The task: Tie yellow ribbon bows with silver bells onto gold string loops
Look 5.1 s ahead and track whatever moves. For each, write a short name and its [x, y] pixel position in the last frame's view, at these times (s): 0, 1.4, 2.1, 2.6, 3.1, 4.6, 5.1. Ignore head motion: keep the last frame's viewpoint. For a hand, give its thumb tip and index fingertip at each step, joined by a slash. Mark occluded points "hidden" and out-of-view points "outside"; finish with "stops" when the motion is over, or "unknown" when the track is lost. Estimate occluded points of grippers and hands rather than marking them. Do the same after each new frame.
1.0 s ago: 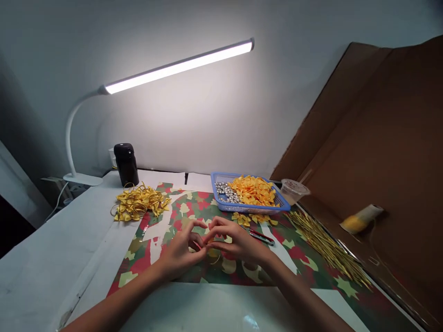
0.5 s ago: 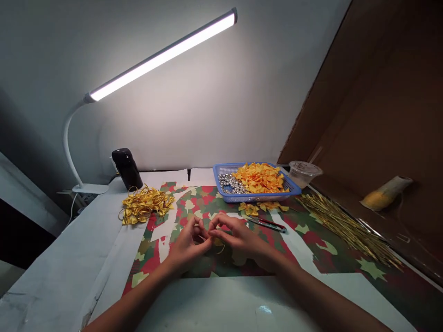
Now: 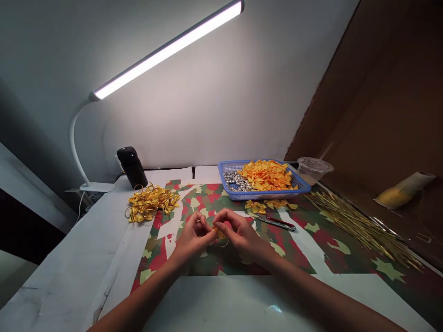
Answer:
yellow ribbon bow with bell and gold loop: [219, 234] [224, 232] [225, 224] [227, 227] [230, 230] [232, 239] [234, 240]
needle with yellow thread: hidden [289, 219] [237, 266] [239, 269] [240, 271] [246, 276] [246, 275]
left hand: [222, 229]/[205, 227] [227, 235]/[212, 234] [222, 229]/[204, 231] [222, 232]/[205, 235] [224, 235]/[207, 239] [233, 243]/[211, 236] [233, 243]/[212, 240]
right hand: [216, 223]/[216, 227] [332, 192]/[341, 207] [227, 232]/[228, 232] [228, 231]/[233, 235] [233, 233]/[235, 238] [239, 246]/[244, 249] [239, 246]/[243, 241]

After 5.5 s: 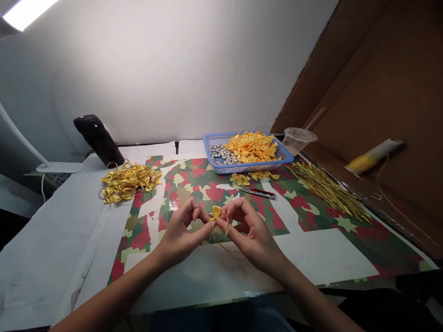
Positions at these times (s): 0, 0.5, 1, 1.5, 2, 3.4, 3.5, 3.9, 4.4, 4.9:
yellow ribbon bow with bell and gold loop: [217, 214] [219, 218] [219, 218] [219, 222] [216, 217] [201, 199] [201, 199] [207, 203] [212, 223] [216, 222]
needle with yellow thread: [228, 247] [225, 235] [224, 244] [226, 249] [216, 236] [208, 226] [208, 226] [218, 239] [222, 232] [235, 240]
left hand: [214, 222]/[194, 224] [214, 232]/[207, 251] [217, 225]/[196, 229] [218, 224]/[195, 222] [212, 217]/[192, 220] [196, 206]/[187, 210] [196, 205]/[187, 209] [202, 209]/[188, 213] [208, 218]/[201, 220] [212, 221]/[204, 222]
right hand: [219, 221]/[229, 220] [220, 225]/[226, 221] [225, 223]/[229, 218] [228, 231]/[234, 222] [218, 238]/[219, 216] [221, 251]/[215, 264] [220, 252]/[214, 264] [227, 232]/[221, 235] [217, 216]/[217, 219] [222, 220]/[221, 222]

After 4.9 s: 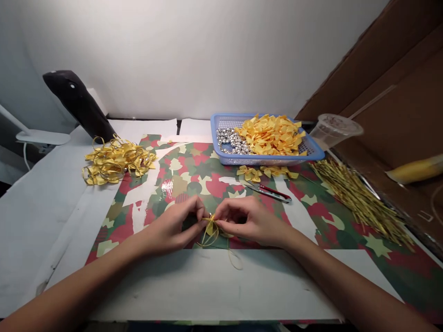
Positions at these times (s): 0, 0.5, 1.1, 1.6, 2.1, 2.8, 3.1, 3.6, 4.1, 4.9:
yellow ribbon bow with bell and gold loop: [210, 225] [213, 225] [214, 225] [214, 222] [205, 209] [203, 210] [203, 211] [205, 213] [204, 211] [205, 216]
needle with yellow thread: [230, 251] [232, 251] [233, 253] [231, 245] [256, 216] [282, 169] [281, 179] hidden hidden hidden
left hand: [205, 224]/[196, 224] [205, 220]/[197, 224] [207, 220]/[198, 226] [205, 220]/[206, 222] [197, 211]/[200, 212] [196, 212]/[200, 211] [195, 212]/[199, 212] [200, 213]/[201, 210] [204, 208]/[204, 206] [209, 213]/[207, 211]
right hand: [218, 223]/[216, 225] [220, 223]/[219, 225] [222, 223]/[220, 225] [232, 235]/[236, 235] [284, 225]/[287, 242] [344, 135]/[344, 137] [337, 139]/[355, 125] [233, 189]/[240, 170] [216, 209]/[218, 212] [207, 210]/[209, 215]

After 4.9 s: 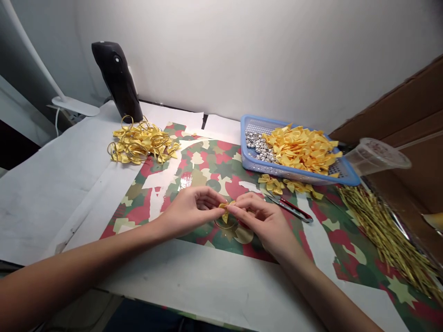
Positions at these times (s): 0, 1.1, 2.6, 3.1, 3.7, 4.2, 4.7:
yellow ribbon bow with bell and gold loop: [225, 212] [225, 211] [227, 207] [223, 203] [220, 198] [219, 199] [225, 211]
needle with yellow thread: hidden hidden [240, 210] [236, 208] [241, 211] [254, 220] [240, 223]
left hand: [230, 211]/[227, 208] [230, 208]/[227, 207] [229, 207]/[220, 200] [225, 203]/[214, 195] [221, 198]/[209, 191] [217, 204]/[209, 198] [218, 217]/[216, 216]
right hand: [230, 207]/[229, 212] [231, 208]/[232, 214] [240, 201]/[237, 198] [247, 209]/[247, 216] [259, 217]/[261, 231] [274, 227]/[278, 243] [260, 216]/[245, 226]

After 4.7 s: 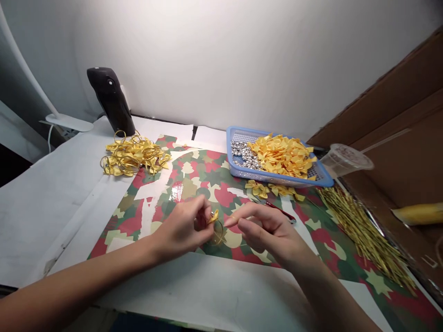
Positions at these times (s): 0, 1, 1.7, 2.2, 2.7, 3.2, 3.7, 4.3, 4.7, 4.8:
yellow ribbon bow with bell and gold loop: [214, 219] [219, 227] [203, 197] [206, 192] [210, 194] [204, 190] [207, 190] [211, 201] [218, 222] [217, 222]
needle with yellow thread: [223, 229] [230, 243] [226, 210] [224, 214] [220, 222] [214, 211] [213, 215] [215, 229] [225, 242] [224, 243]
left hand: [207, 225]/[205, 223] [210, 235]/[203, 241] [202, 196]/[177, 199] [204, 193]/[179, 194] [209, 195]/[188, 193] [205, 191]/[184, 193] [207, 192]/[177, 200] [210, 201]/[183, 207] [221, 217]/[193, 221] [221, 219]/[193, 222]
right hand: [239, 220]/[229, 231] [240, 235]/[231, 253] [245, 208]/[245, 219] [237, 228]/[241, 241] [229, 236]/[236, 249] [223, 219]/[225, 236] [220, 230]/[233, 246] [218, 248]/[229, 253] [224, 213]/[223, 219] [224, 213]/[225, 221]

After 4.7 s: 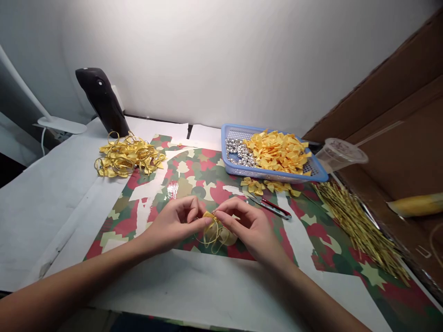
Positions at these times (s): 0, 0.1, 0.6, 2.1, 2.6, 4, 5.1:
needle with yellow thread: [218, 242] [218, 242] [219, 244] [262, 187] [288, 187] [314, 191] [229, 222]
left hand: [214, 217]/[187, 222] [214, 218]/[187, 222] [214, 218]/[186, 222] [211, 219]/[187, 214] [210, 221]/[188, 215] [207, 221]/[187, 213] [206, 218]/[187, 211]
right hand: [217, 212]/[217, 218] [217, 212]/[219, 220] [218, 211]/[219, 217] [303, 169]/[304, 170] [364, 161]/[369, 167] [417, 166]/outside [223, 230]/[233, 231]

